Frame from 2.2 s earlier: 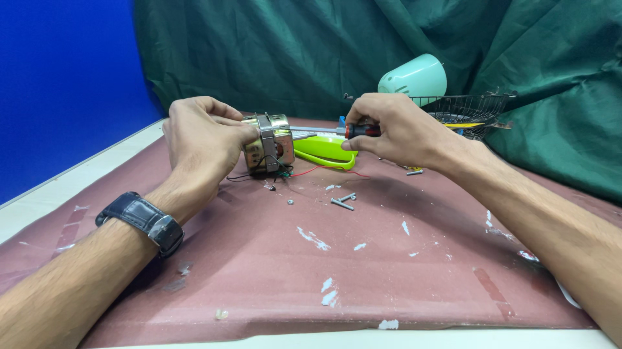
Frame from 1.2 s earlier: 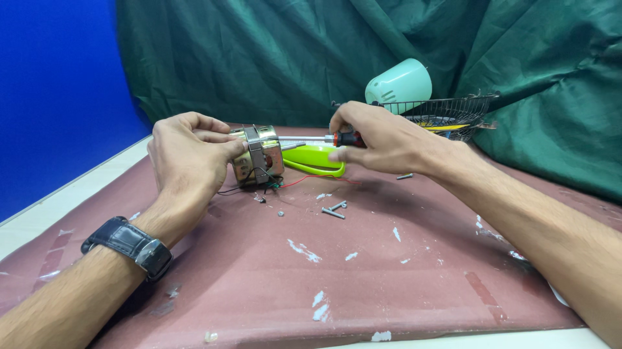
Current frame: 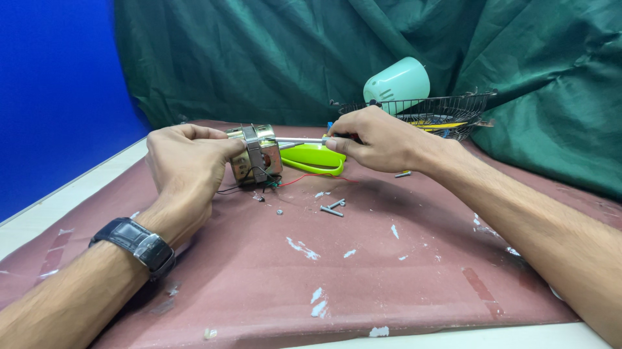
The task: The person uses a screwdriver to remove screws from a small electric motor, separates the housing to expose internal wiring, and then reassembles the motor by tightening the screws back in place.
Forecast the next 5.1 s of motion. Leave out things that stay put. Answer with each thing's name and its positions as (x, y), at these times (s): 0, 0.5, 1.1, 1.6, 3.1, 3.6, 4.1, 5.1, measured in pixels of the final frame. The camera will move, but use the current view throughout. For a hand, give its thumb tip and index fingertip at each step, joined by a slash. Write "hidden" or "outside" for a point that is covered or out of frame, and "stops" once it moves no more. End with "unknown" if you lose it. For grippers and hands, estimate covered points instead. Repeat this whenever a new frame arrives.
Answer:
red and black screwdriver: (333, 141) (334, 140) (332, 142) (331, 142) (334, 143) (335, 142) (334, 142) (313, 156)
left hand: (238, 143)/(226, 144) (236, 148)/(224, 137) (240, 147)/(233, 136) (238, 143)/(236, 137) (235, 148)/(230, 139) (248, 150)/(242, 145) (262, 143)/(247, 145) (234, 140)/(226, 139)
right hand: (329, 145)/(331, 142) (330, 144)/(332, 140) (329, 144)/(329, 141) (329, 146)/(329, 142) (330, 147)/(332, 142) (331, 145)/(334, 141) (330, 144)/(333, 141) (299, 176)/(316, 148)

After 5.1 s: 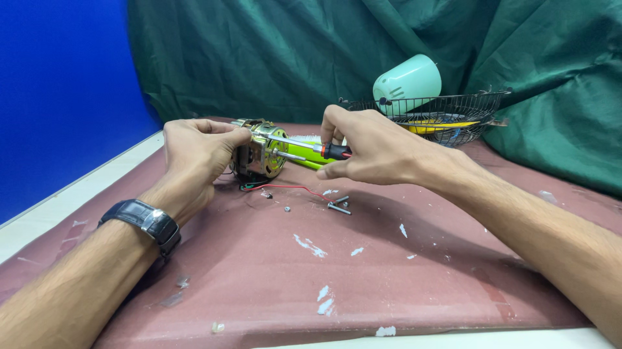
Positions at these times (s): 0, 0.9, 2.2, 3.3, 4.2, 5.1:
right hand: (313, 169)/(329, 142) (318, 161)/(335, 151) (314, 150)/(328, 167) (315, 173)/(329, 160) (313, 159)/(325, 162) (316, 163)/(326, 165)

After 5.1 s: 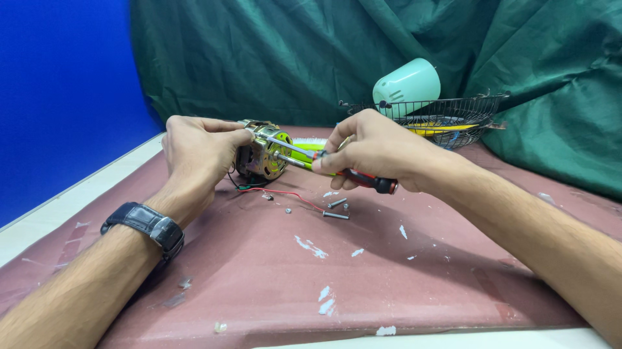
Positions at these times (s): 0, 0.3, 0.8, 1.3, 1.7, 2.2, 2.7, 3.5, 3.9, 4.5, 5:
right hand: (315, 165)/(325, 167) (309, 162)/(326, 168) (311, 175)/(326, 165) (313, 172)/(327, 165) (324, 160)/(328, 170) (316, 177)/(328, 165) (324, 153)/(334, 161) (321, 167)/(338, 161) (319, 151)/(340, 165) (316, 156)/(335, 155) (320, 157)/(334, 161)

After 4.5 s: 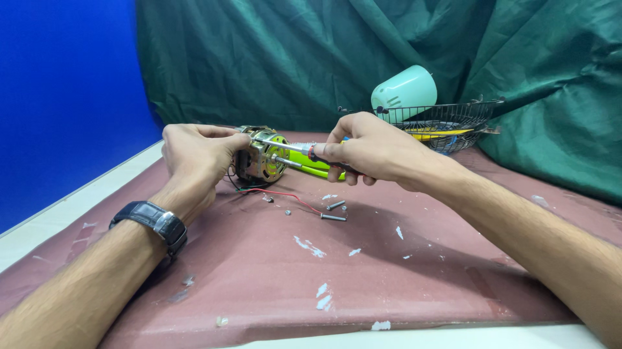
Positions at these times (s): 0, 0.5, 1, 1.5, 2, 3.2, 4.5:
right hand: (314, 157)/(332, 156) (318, 158)/(331, 162) (316, 169)/(332, 164) (315, 157)/(332, 163) (320, 152)/(334, 164) (314, 167)/(341, 155) (314, 153)/(330, 169)

